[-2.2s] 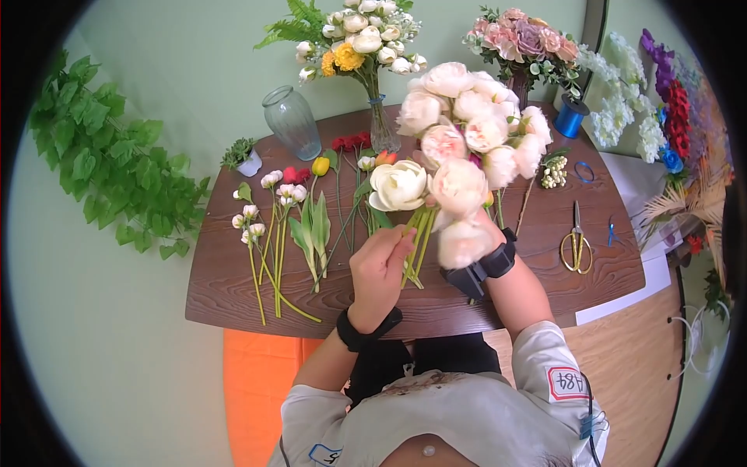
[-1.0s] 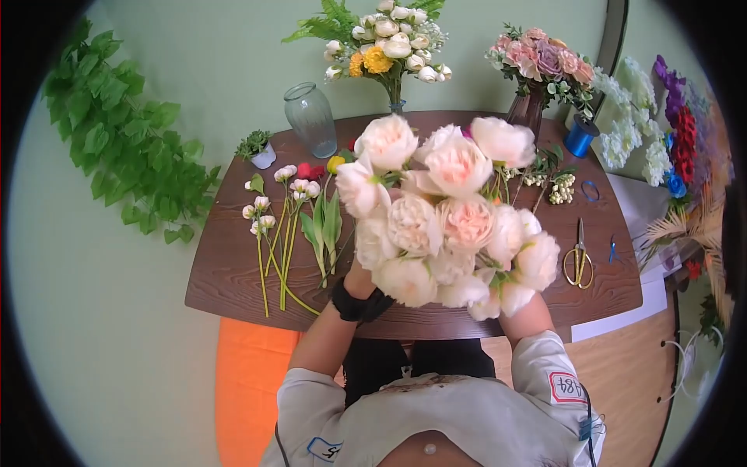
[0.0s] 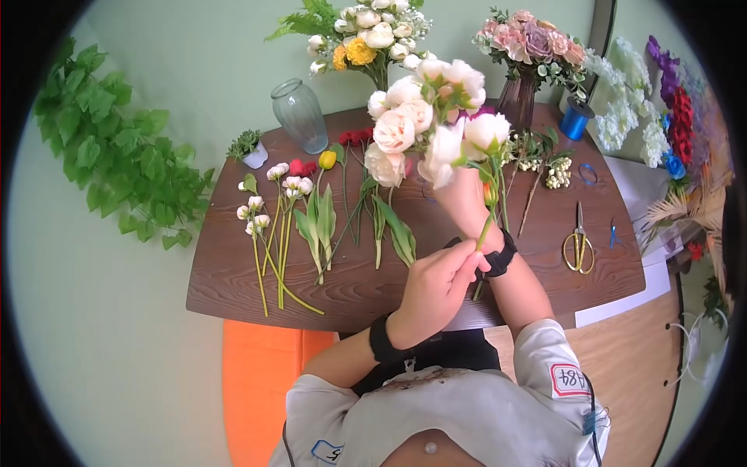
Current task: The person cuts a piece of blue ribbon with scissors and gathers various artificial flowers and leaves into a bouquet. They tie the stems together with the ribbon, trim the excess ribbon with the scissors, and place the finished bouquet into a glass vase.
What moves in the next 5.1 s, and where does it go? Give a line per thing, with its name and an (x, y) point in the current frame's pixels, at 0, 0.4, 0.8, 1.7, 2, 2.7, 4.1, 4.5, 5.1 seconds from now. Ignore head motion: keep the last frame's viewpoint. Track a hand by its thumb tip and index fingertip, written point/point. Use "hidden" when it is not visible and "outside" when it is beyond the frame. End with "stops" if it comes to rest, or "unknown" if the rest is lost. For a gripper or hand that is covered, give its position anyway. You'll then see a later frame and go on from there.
pale pink peony bouquet: (409, 128) (394, 138) (392, 134) (399, 129) (402, 119) (404, 125) (405, 128) (424, 112) (428, 111)
cream and white peony stem: (488, 187) (439, 158) (431, 150) (485, 153) (460, 158) (426, 167) (426, 174) (434, 174) (445, 185)
left hand: (473, 254)/(481, 250) (442, 211)/(449, 211) (438, 211)/(444, 211) (470, 220)/(481, 218) (441, 196)/(452, 193) (428, 185)/(432, 196) (424, 204)/(429, 174) (432, 211)/(432, 223) (454, 218)/(456, 229)
right hand: (424, 162)/(429, 151) (418, 158)/(432, 159) (415, 157)/(418, 155) (418, 159)/(426, 154) (417, 159)/(415, 158) (415, 159)/(424, 158) (412, 168)/(397, 169) (423, 148)/(411, 143) (420, 146)/(416, 152)

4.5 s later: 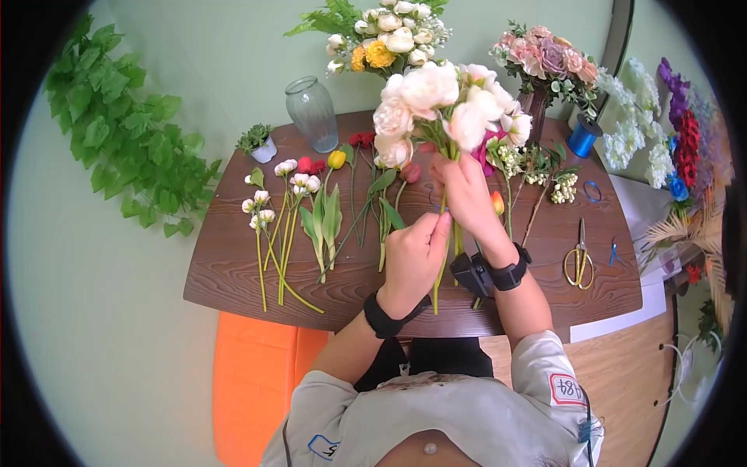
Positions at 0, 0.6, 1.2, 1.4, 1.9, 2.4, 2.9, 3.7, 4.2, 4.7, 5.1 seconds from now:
pale pink peony bouquet: (441, 119) (446, 119) (433, 133) (427, 150) (436, 184) (428, 190) (432, 199) (373, 169) (344, 155) (135, 265) (148, 272)
left hand: (443, 217)/(441, 229) (463, 226)/(464, 237) (441, 228)/(433, 223) (428, 218)/(408, 179) (424, 221)/(410, 175) (414, 230)/(407, 187) (413, 248)/(410, 198) unknown
right hand: (438, 155)/(426, 149) (435, 153)/(430, 158) (423, 173)/(416, 166) (410, 196)/(406, 172) unknown

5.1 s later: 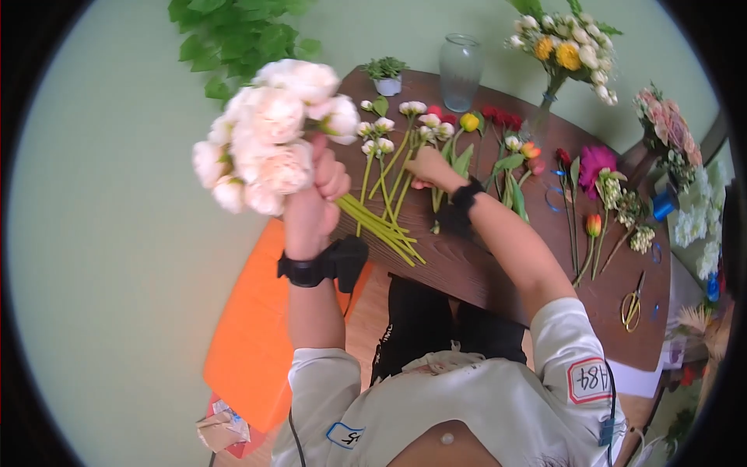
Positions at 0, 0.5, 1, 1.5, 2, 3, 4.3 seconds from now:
pale pink peony bouquet: (278, 140) (360, 103) (413, 112) (501, 187) (496, 198) (508, 198) (479, 157)
pale pink peony stem: (412, 165) (500, 126) (562, 113) (483, 85) (478, 133) hidden hidden
left hand: (307, 142)/(321, 152) (390, 109)/(402, 121) (434, 112)/(443, 120) (508, 166)/(504, 158) (500, 197)/(498, 178) (512, 186)/(511, 170) (455, 198)/(451, 176)
right hand: (410, 164)/(416, 175) (470, 151)/(467, 149) (517, 135)/(509, 136) (508, 152)/(505, 136) (522, 170)/(513, 151) (526, 155)/(515, 132) (483, 198)/(484, 176)

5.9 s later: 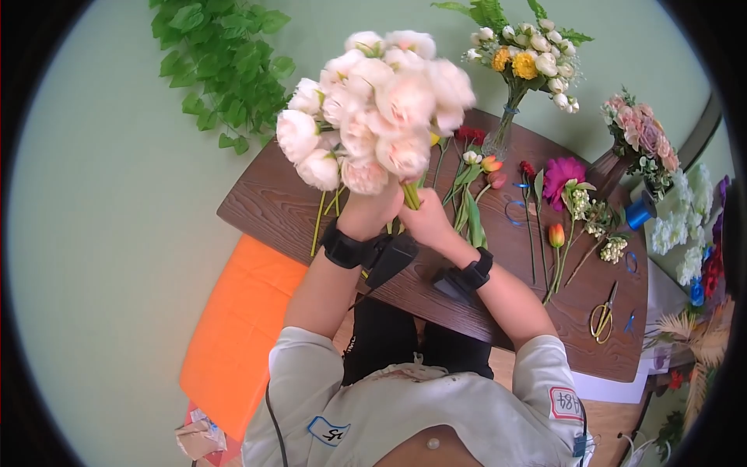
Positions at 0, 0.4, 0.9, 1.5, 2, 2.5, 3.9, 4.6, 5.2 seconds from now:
pale pink peony bouquet: (376, 117) (409, 121) (209, 138) (179, 174) (222, 151) (255, 137) (302, 112) (311, 105) (320, 99)
pale pink peony stem: (370, 138) (370, 138) (370, 138) (343, 151) (347, 105) (348, 92) (335, 132) (355, 126) (345, 140)
peony with curved stem: hidden hidden (333, 214) (333, 214) (354, 169) (361, 164) hidden hidden hidden
left hand: (401, 179)/(403, 164) (409, 195)/(412, 175) (249, 123)/(249, 153) (214, 164)/(214, 198) (261, 147)/(252, 183) (294, 136)/(282, 171) (343, 113)/(345, 142) (350, 115)/(371, 122) (382, 123)/(374, 120)
right hand: (389, 199)/(396, 208) (393, 199)/(389, 200) (359, 205)/(360, 197) (331, 192)/(335, 196) (361, 145)/(356, 154) (376, 135)/(370, 145) (405, 183)/(400, 170) (399, 179)/(392, 164) (389, 186)/(380, 171)

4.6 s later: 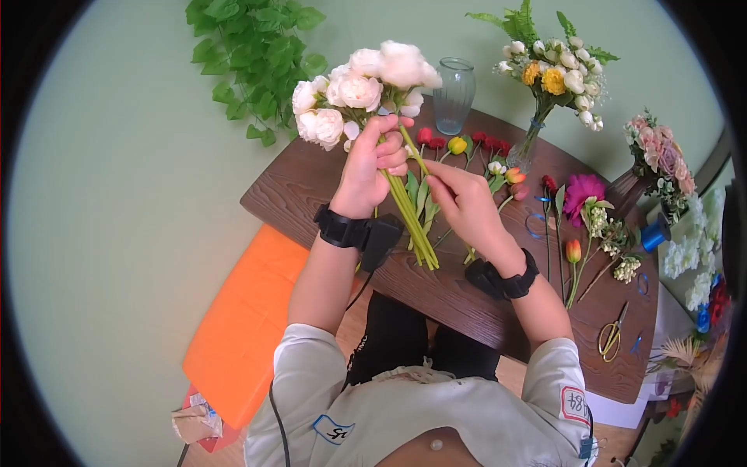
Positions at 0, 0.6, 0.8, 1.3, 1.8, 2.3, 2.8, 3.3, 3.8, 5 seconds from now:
pale pink peony bouquet: (350, 103) (360, 98) (371, 101) (375, 107) (404, 116) (377, 113) (223, 128) (252, 130) (308, 113) (338, 110)
pale pink peony stem: (402, 126) (391, 137) (396, 140) hidden hidden hidden hidden hidden hidden hidden
peony with curved stem: hidden hidden hidden hidden hidden hidden (375, 212) (401, 179) (372, 164) (374, 180)
left hand: (387, 116)/(408, 124) (418, 126)/(410, 122) (422, 130)/(416, 122) (426, 135)/(422, 127) (433, 151)/(425, 161) (415, 165)/(407, 171) (272, 128)/(265, 162) (296, 139)/(283, 168) (341, 133)/(341, 149) (373, 142)/(372, 140)
right hand: (431, 182)/(425, 167) (421, 188)/(414, 173) (419, 185)/(425, 182) (417, 188)/(426, 186) (406, 222)/(398, 206) (377, 201)/(381, 201) (377, 208)/(390, 209) (392, 172)/(403, 181) (378, 178)/(379, 177) (373, 189)/(386, 192)

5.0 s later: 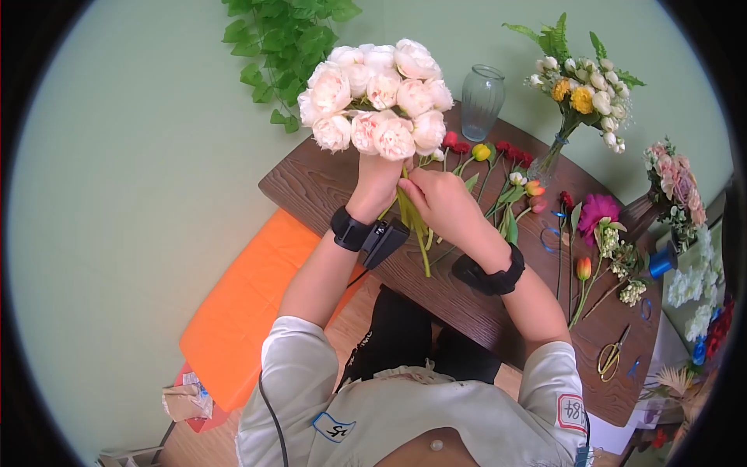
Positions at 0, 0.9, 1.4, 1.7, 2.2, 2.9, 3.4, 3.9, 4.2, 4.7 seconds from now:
pale pink peony bouquet: (376, 103) (369, 115) (349, 83) (367, 88) (390, 88) (388, 98) (426, 123) (427, 138) (431, 142) (433, 145)
left hand: (407, 138)/(407, 136) (404, 172)/(402, 161) (409, 128)/(398, 121) (406, 117)/(397, 136) (409, 125)/(410, 111) (414, 127)/(415, 126) (441, 165)/(446, 153) (444, 175)/(435, 146) (444, 182)/(437, 160) (452, 178)/(444, 156)
right hand: (404, 184)/(415, 189) (401, 196)/(413, 157) (398, 192)/(406, 175) (407, 188)/(413, 198) (408, 183)/(417, 197) (409, 201)/(424, 158) (452, 164)/(457, 141) (442, 173)/(448, 143) (441, 176)/(453, 145) (441, 179)/(452, 153)

